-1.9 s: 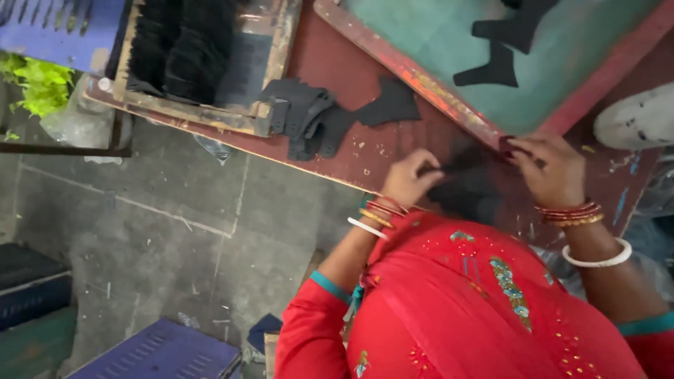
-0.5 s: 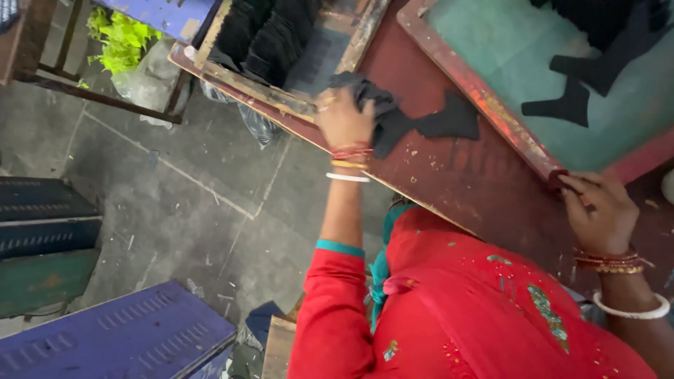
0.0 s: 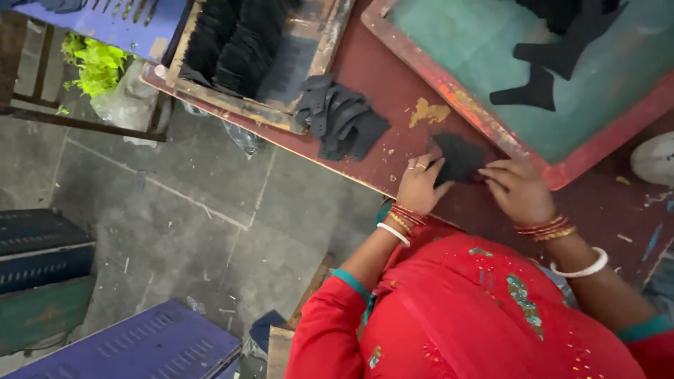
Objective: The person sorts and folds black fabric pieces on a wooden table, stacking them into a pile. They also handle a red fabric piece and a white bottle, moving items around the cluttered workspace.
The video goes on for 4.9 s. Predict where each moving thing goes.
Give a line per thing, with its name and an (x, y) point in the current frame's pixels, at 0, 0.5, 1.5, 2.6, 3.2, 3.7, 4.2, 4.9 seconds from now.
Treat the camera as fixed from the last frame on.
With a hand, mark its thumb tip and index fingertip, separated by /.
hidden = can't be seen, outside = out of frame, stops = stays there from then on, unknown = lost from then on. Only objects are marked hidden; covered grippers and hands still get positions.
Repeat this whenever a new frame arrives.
small dark red cloth: (479, 176) (467, 188) (489, 166) hidden hidden (556, 193) (590, 215) (590, 215)
black fabric cutout: (457, 158) (457, 152) (443, 159) (445, 164) (444, 162) (501, 199) hidden hidden
thin stack of black fabric cutouts: hidden hidden (483, 206) (473, 219) (473, 219) (500, 209) (502, 202) hidden
thick bundle of black fabric cutouts: (340, 118) (340, 118) (340, 118) (340, 118) (340, 118) (340, 118) (340, 118) (307, 131)
left hand: (448, 183)/(443, 160) (447, 180)/(442, 163) (462, 215)/(450, 195) (447, 194)/(435, 177) (437, 183)/(426, 169) (486, 218)/(473, 191) (477, 213)/(478, 197) (337, 149)/(330, 156)
right hand: (489, 180)/(483, 171) (482, 194)/(474, 187) (492, 172)/(489, 161) (473, 170)/(465, 158) (459, 181)/(450, 170) (570, 201)/(572, 193) (517, 213)/(539, 177) (367, 96)/(374, 88)

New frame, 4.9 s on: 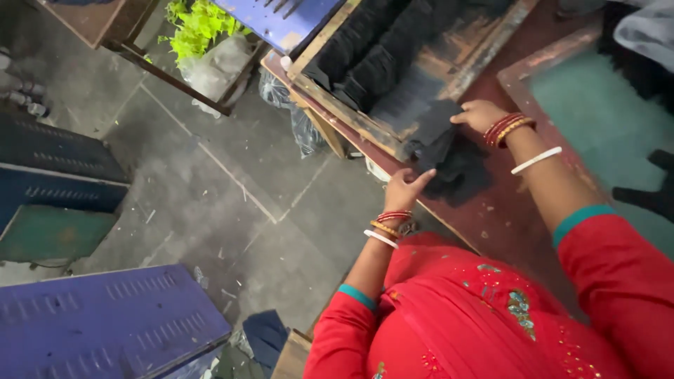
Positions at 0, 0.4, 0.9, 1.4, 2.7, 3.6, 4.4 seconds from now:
thick bundle of black fabric cutouts: (448, 151) (460, 157) (472, 153) (491, 139) (529, 165) (512, 170) (512, 162)
left hand: (432, 171)/(413, 176) (462, 187)/(432, 169) (463, 191)/(438, 163) (456, 184)/(434, 157) (487, 195)/(477, 161) (486, 193)/(463, 129) (476, 189)/(476, 142)
right hand: (451, 119)/(455, 112) (479, 175)/(486, 158) (471, 156)/(502, 116) (508, 113)/(510, 102) (506, 192)/(519, 152) (492, 191)/(491, 162) (502, 187)/(521, 130)

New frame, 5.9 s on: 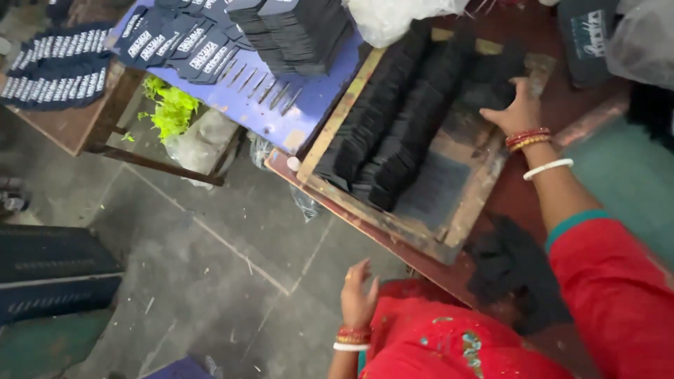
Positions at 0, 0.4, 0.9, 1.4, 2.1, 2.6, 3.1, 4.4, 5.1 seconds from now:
thin stack of black fabric cutouts: hidden hidden hidden hidden (528, 305) (544, 290) (523, 239) hidden hidden
thick bundle of black fabric cutouts: (503, 80) (505, 75) (505, 80) (470, 77) hidden hidden hidden hidden hidden
small bundle of black fabric cutouts: (508, 265) (508, 265) (508, 265) (508, 265) (516, 281) (497, 276) (483, 267) (492, 271) (498, 271)
left hand: (377, 280)/(367, 260) (355, 285)/(349, 266) (366, 291)/(361, 270) (432, 287)/(428, 266) (478, 283)/(470, 255) (480, 280)/(471, 252) (487, 291)/(479, 260) (494, 270)/(484, 237) (488, 262)/(474, 229)
right hand: (481, 112)/(510, 83) (492, 98)/(524, 71) (489, 97)/(538, 64) (501, 177)/(504, 161) (535, 311)/(539, 291) (553, 296)/(551, 253) (523, 250)/(527, 223) (507, 273)/(507, 213) (512, 260)/(514, 206)

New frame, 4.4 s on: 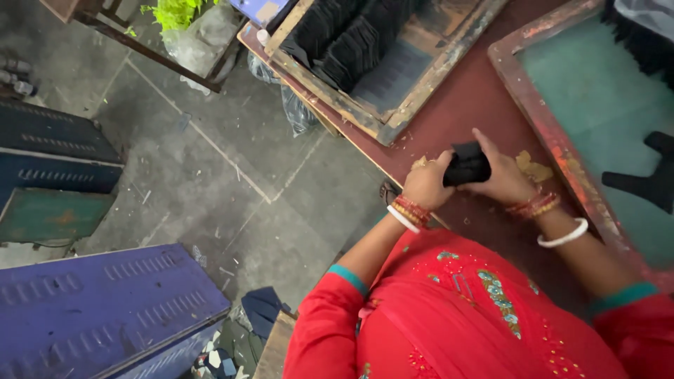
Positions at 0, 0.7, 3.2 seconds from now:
small bundle of black fabric cutouts: (465, 166) (471, 165) (527, 221)
right hand: (465, 191)/(477, 131) (473, 177)/(487, 121) (490, 218)/(498, 214)

